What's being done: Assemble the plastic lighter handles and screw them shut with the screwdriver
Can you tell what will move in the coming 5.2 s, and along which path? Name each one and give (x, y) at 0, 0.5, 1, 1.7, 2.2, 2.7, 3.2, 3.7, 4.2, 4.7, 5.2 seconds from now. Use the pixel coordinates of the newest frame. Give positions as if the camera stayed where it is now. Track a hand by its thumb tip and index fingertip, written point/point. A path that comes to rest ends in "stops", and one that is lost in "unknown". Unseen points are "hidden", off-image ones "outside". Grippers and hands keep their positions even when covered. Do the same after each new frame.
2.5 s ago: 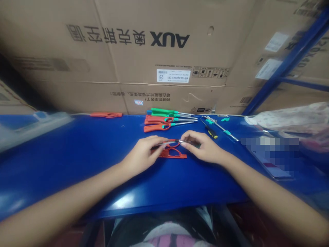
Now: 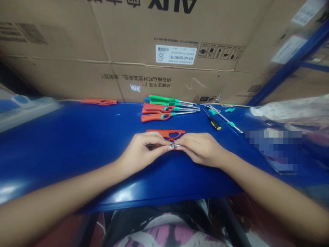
metal lighter tube with green collar and igniter wires: (183, 147) (183, 146) (188, 148) (194, 141) (193, 143) (193, 145) (194, 147) (193, 146) (190, 141) (191, 140) (197, 136)
left hand: (172, 148)/(173, 146) (173, 147)/(173, 148) (173, 153)/(175, 151) (165, 147)/(172, 141) (168, 146)/(170, 142) (164, 141)/(169, 140) (164, 141)/(169, 140) (164, 142)/(170, 140) (172, 145)/(175, 145) (172, 144)/(172, 141) (168, 138)/(170, 146)
right hand: (180, 149)/(174, 147) (180, 143)/(175, 143) (175, 149)/(186, 152) (185, 142)/(198, 147) (184, 144)/(198, 150) (184, 148)/(192, 148) (189, 148)/(193, 149) (187, 145)/(190, 147) (185, 139)/(183, 142) (187, 139)/(188, 143) (186, 136)/(203, 141)

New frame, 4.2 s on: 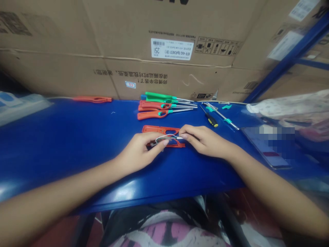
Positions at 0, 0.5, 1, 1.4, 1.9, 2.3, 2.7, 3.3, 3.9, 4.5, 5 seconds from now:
metal lighter tube with green collar and igniter wires: (187, 139) (188, 138) (193, 134) (194, 139) (193, 143) (192, 142) (192, 143) stops
left hand: (169, 144)/(171, 143) (168, 143)/(169, 139) (165, 136)/(167, 144) (167, 140)/(165, 146) (161, 138)/(167, 136) (161, 140)/(165, 140) stops
right hand: (182, 137)/(180, 140) (184, 137)/(185, 141) (183, 134)/(200, 139) (185, 140)/(200, 143) (184, 146)/(199, 147) (182, 145)/(189, 143) (184, 146)/(192, 145) (184, 145)/(190, 148) (185, 146)/(193, 147) (184, 151)/(191, 146) (179, 147)/(186, 144)

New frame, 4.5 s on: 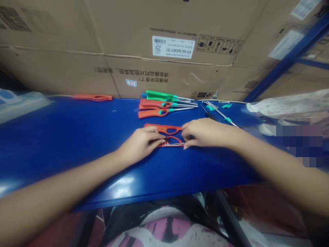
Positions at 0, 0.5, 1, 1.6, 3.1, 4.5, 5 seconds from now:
left hand: (164, 141)/(167, 140) (163, 140)/(166, 141) (162, 141)/(166, 140) (163, 140)/(165, 140) (161, 140)/(164, 142) (161, 140)/(159, 143) (162, 141)/(159, 143)
right hand: (185, 149)/(191, 144) (180, 145)/(187, 142) (183, 144)/(176, 144) (178, 149)/(179, 146) (179, 145)/(179, 144) stops

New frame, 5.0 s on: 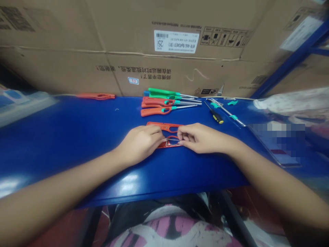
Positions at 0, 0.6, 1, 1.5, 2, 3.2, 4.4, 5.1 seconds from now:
left hand: (165, 139)/(161, 141) (165, 145)/(165, 140) (160, 152)/(164, 145) (165, 151)/(169, 145) (166, 149)/(168, 146) (164, 150)/(168, 146) (163, 148)/(170, 149) (163, 147)/(172, 150)
right hand: (182, 144)/(183, 144) (180, 144)/(184, 145) (177, 144)/(179, 144) (174, 142)/(171, 142) (175, 141)/(171, 143) (174, 142)/(174, 144) (178, 142)/(177, 143) (181, 145)/(177, 147)

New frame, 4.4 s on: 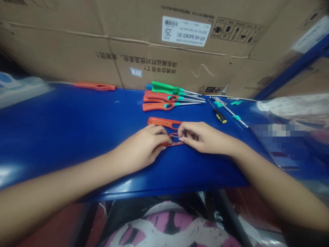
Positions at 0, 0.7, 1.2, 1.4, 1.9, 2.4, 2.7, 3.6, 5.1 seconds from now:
metal lighter tube with green collar and igniter wires: (193, 141) (193, 141) (193, 141) (193, 142) (194, 142) (193, 141) (193, 141) (193, 142) (204, 141)
right hand: (182, 140)/(181, 140) (185, 143)/(180, 145) (182, 142)/(182, 143) (182, 141)/(182, 143) (181, 142)/(181, 143) (181, 141)/(180, 143) (178, 141)/(181, 141) (181, 147)/(184, 146) (225, 106)/(216, 103)

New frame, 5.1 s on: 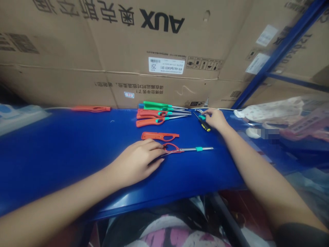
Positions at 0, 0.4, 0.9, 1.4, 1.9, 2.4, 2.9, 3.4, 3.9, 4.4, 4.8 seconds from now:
small green plastic trigger: (203, 117) (206, 117) (181, 126) (178, 129) (182, 130) (170, 148) (166, 149) stops
left hand: (163, 158)/(168, 154) (162, 157)/(168, 154) (158, 148)/(162, 145) (159, 149)/(164, 144) (160, 152)/(163, 147) (158, 157)/(161, 149) (159, 157)/(162, 149) (159, 157)/(162, 150) (159, 157)/(164, 147) (159, 157)/(166, 150) (159, 156)/(167, 152)
right hand: (207, 117)/(200, 115) (203, 119)/(204, 119) (182, 127)/(182, 123) (176, 128)/(183, 131) (186, 132)/(187, 133) (176, 150)/(177, 151) (174, 151)/(174, 154) (173, 152)/(173, 156) (175, 152)/(175, 155) (177, 153)/(171, 153) (176, 154)/(176, 154)

